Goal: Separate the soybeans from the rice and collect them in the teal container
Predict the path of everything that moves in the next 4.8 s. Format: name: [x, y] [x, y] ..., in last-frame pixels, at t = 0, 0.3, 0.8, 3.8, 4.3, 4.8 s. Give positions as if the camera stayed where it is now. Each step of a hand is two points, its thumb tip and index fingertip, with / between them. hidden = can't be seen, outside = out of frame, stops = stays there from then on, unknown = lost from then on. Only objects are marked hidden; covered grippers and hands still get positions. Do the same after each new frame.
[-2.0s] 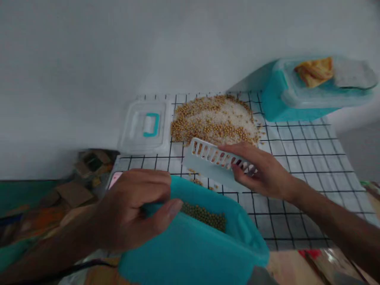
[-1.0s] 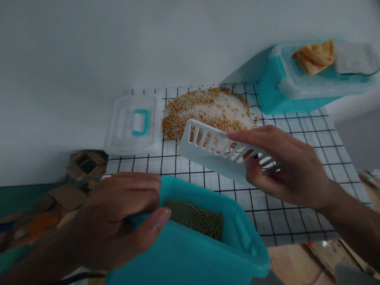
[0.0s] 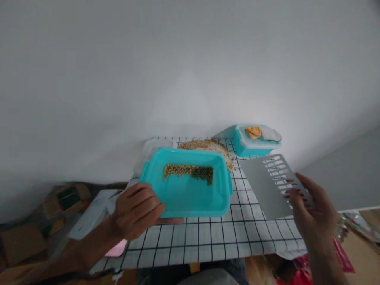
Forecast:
open teal plastic container: [190, 205] [192, 193] [190, 208] hidden hidden [205, 240]
white slotted plastic scraper: [275, 186] [272, 199] [273, 213] [255, 189] [254, 187] [264, 169]
right hand: [293, 189]/[298, 174] [291, 202]/[296, 187] [293, 215]/[295, 201] [261, 192]/[267, 184] [266, 189]/[275, 179] [278, 178]/[278, 172]

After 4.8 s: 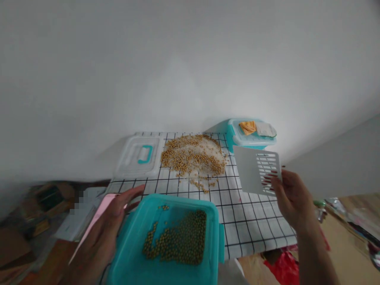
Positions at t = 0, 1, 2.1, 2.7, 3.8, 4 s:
white slotted plastic scraper: [257, 170] [245, 170] [197, 178] [200, 201] [198, 180] [199, 175]
right hand: [271, 181]/[272, 173] [257, 176]/[256, 169] [209, 186]/[206, 186] [224, 206]/[212, 196] [221, 185]/[210, 180] [221, 179]/[211, 175]

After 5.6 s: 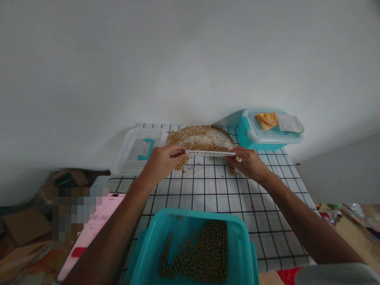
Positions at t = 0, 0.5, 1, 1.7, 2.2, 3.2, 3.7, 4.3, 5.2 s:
white slotted plastic scraper: [210, 154] [207, 170] [204, 166] [192, 167] [198, 180] [200, 182] [200, 173] [195, 170] [181, 174]
left hand: [188, 155]/[188, 152] [184, 170]/[187, 167] [178, 167]/[180, 162] [165, 172]/[170, 168] [170, 181]/[176, 177] [173, 185]/[179, 183] [173, 175]/[178, 170] [163, 178]/[165, 170] [159, 192]/[160, 186]
right hand: [227, 158]/[225, 159] [231, 175]/[222, 171] [225, 171]/[217, 167] [216, 170]/[204, 165] [226, 182]/[212, 173] [226, 185]/[212, 178] [226, 176]/[213, 171] [220, 172]/[209, 168] [201, 162]/[196, 164]

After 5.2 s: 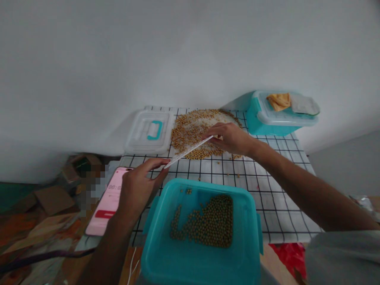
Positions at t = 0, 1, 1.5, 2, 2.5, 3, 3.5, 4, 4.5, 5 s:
white slotted plastic scraper: [189, 151] [202, 158] [193, 165] [196, 170] [193, 164] [193, 166] [192, 166] [194, 169] [195, 171] [197, 172]
left hand: [169, 167]/[168, 162] [176, 169]/[179, 163] [163, 175]/[167, 168] [167, 177]/[170, 170] [165, 167]/[167, 160] [166, 171]/[168, 163] [164, 172]/[167, 165] [162, 177]/[168, 170] [166, 180]/[169, 172] [167, 181]/[171, 174]
right hand: [209, 140]/[203, 143] [224, 149]/[214, 150] [219, 161]/[207, 159] [224, 168]/[211, 164] [220, 167]/[209, 163] [221, 170]/[210, 165] [220, 167]/[209, 164] [223, 166]/[210, 163] [226, 166]/[212, 164] [227, 170]/[213, 167]

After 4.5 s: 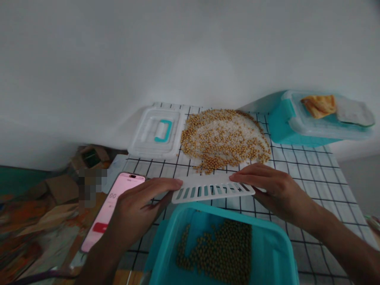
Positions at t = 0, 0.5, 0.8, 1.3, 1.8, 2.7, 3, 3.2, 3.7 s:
white slotted plastic scraper: [211, 188] [213, 189] [211, 185] [211, 174] [218, 163] [204, 185] [218, 180] [223, 176] [215, 164]
left hand: [175, 195]/[179, 187] [176, 197]/[181, 189] [174, 191]/[181, 183] [176, 174]/[182, 166] [185, 161]/[191, 154] [172, 203]/[174, 195] unknown
right hand: [250, 185]/[232, 181] [250, 189]/[233, 184] [246, 186]/[230, 181] [243, 180]/[228, 172] [245, 170]/[234, 162] [232, 169]/[222, 169] [246, 171]/[237, 170] [252, 172]/[242, 171] [245, 171]/[234, 166]

